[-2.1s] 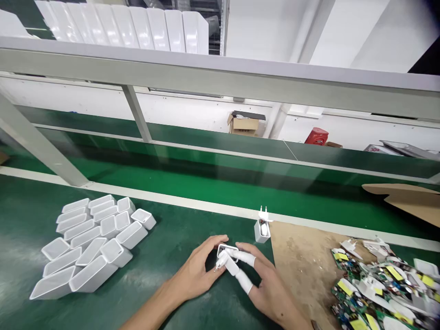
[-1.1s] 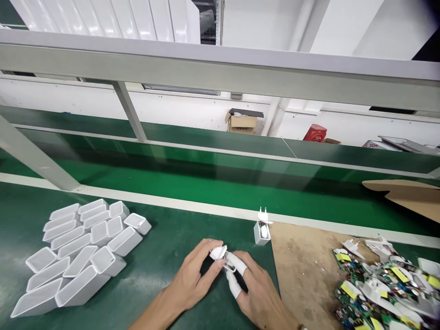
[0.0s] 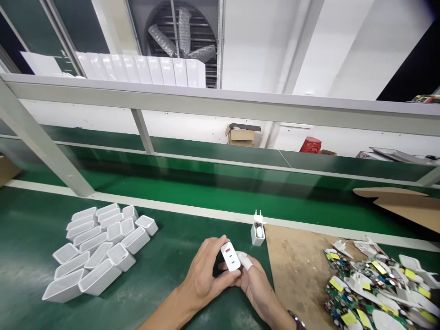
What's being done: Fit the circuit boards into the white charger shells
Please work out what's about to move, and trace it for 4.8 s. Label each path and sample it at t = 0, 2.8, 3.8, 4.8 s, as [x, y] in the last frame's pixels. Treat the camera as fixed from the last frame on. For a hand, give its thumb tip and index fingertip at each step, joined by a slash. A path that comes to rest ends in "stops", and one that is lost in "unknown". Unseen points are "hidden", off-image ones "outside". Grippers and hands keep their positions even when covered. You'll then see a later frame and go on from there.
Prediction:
metal tweezers: hidden outside [263, 261] [260, 261]
left hand: [233, 267]/[229, 239] [233, 252]/[230, 230] [222, 262]/[220, 237] [223, 260]/[225, 240]
right hand: [240, 251]/[229, 251] outside [247, 265]/[242, 261] [245, 265]/[242, 256]

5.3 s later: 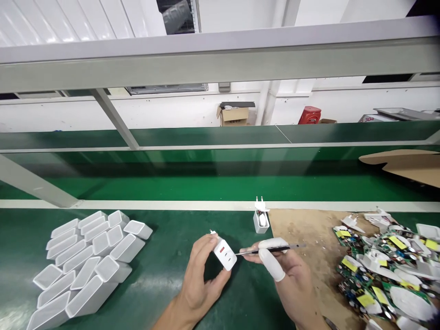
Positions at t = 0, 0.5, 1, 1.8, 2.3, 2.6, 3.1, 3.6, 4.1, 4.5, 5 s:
metal tweezers: [268, 250] [264, 261] [269, 263] [264, 261] [268, 255] [265, 264] [268, 254] [265, 270] [263, 263] [267, 265] [267, 255]
left hand: [223, 260]/[217, 240] [222, 260]/[216, 240] [220, 259]/[213, 239] [221, 258]/[217, 243] [221, 258]/[209, 238] [223, 261]/[215, 241] [222, 261]/[224, 249] [223, 262]/[212, 245] [224, 261]/[217, 244] [224, 263]/[216, 242] [224, 261]/[214, 241]
right hand: [261, 250]/[251, 251] [247, 265]/[242, 255] [255, 264]/[251, 263] [248, 266]/[244, 260] [259, 255]/[252, 255] [247, 273]/[245, 261] [260, 257]/[252, 256] [251, 270]/[246, 264] [246, 267]/[242, 260] [250, 268]/[246, 257] [260, 258]/[250, 253]

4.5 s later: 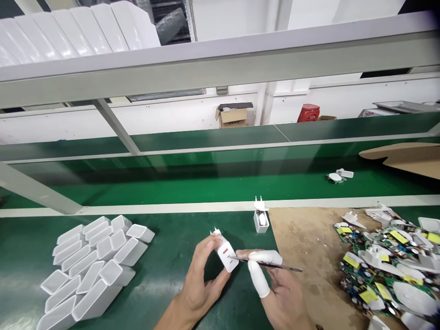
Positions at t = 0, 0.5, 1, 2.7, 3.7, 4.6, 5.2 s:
white charger with plug cap: [227, 254] [226, 253] [225, 253] hidden [249, 220] stops
metal tweezers: [267, 264] [266, 255] [266, 260] outside outside hidden hidden
right hand: [249, 268]/[246, 257] [258, 257]/[249, 253] [249, 264]/[246, 253] outside [264, 234]/[261, 218] [264, 245]/[254, 236] [261, 250]/[251, 244]

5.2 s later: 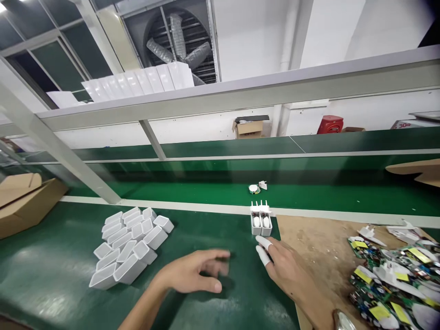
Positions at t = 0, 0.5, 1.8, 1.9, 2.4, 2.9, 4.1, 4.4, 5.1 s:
white charger shell: [164, 224] [160, 225] [229, 240] [229, 240] [228, 239] [228, 238] [228, 242] stops
circuit board with white plug cap: [256, 188] [256, 188] [221, 185] [219, 185] [254, 278] [249, 263] [234, 240] stops
left hand: [222, 264]/[225, 241] [172, 226]/[171, 222] [220, 179]/[219, 180] [214, 176]/[217, 180] [247, 243]/[249, 246] [229, 253]/[228, 222] [226, 250]/[228, 222] [228, 250]/[230, 223] [229, 252]/[231, 223]
right hand: [264, 248]/[256, 242] [263, 257]/[251, 251] [255, 244]/[250, 244] [259, 243]/[249, 232] [267, 235]/[261, 228] [260, 279]/[250, 248] [252, 254]/[242, 238] [254, 257]/[243, 238] [252, 254]/[242, 233]

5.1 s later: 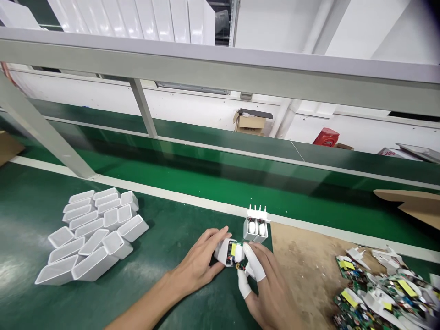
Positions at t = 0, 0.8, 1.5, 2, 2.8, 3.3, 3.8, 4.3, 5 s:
white charger shell: [224, 251] [226, 253] [229, 260] [233, 258] [230, 261] [230, 254] [239, 228] stops
circuit board with white plug cap: [236, 253] [236, 254] [225, 252] [225, 256] [230, 251] [242, 240] [238, 221] stops
white charger shell: [133, 228] [133, 228] [133, 228] [133, 228] [133, 228] [133, 228] [133, 228] [133, 230] [217, 244]
left hand: [220, 258]/[229, 228] [223, 261]/[231, 230] [225, 260]/[227, 228] [219, 248]/[222, 225] [230, 274]/[221, 227] [229, 262]/[226, 233] [238, 237]/[237, 205] [137, 227]/[137, 232] [221, 257]/[225, 241]
right hand: [249, 268]/[243, 246] [247, 269]/[242, 246] [240, 272]/[228, 256] [244, 269]/[231, 255] [238, 261]/[234, 248] [246, 257]/[236, 244] [236, 281]/[223, 266] [233, 293]/[217, 283] [363, 328]/outside

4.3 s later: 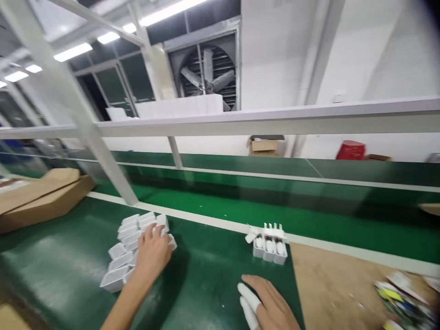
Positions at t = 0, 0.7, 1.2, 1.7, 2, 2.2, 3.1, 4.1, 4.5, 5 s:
white charger shell: [167, 244] [236, 259] [238, 261] [238, 267] [236, 259] [234, 269] [241, 274] [250, 274] [252, 275] [250, 277]
circuit board with white plug cap: hidden outside [271, 295] [259, 286] [258, 284] [261, 273] [250, 271] [249, 274] [242, 271] [247, 266]
left hand: [171, 240]/[170, 244] [240, 270]/[243, 256] [240, 270]/[239, 250] [238, 287]/[237, 242] [233, 271]/[233, 236] [242, 296]/[235, 237] [246, 281]/[247, 257] [246, 286]/[254, 259] [247, 286]/[240, 240] [243, 274]/[241, 243]
right hand: [252, 302]/[235, 288] outside [280, 297]/[274, 275] [278, 300]/[261, 272] [275, 296]/[258, 268] [277, 287]/[266, 259] [263, 289]/[254, 262] [263, 286]/[254, 263] [264, 288]/[248, 271] [258, 288]/[248, 272]

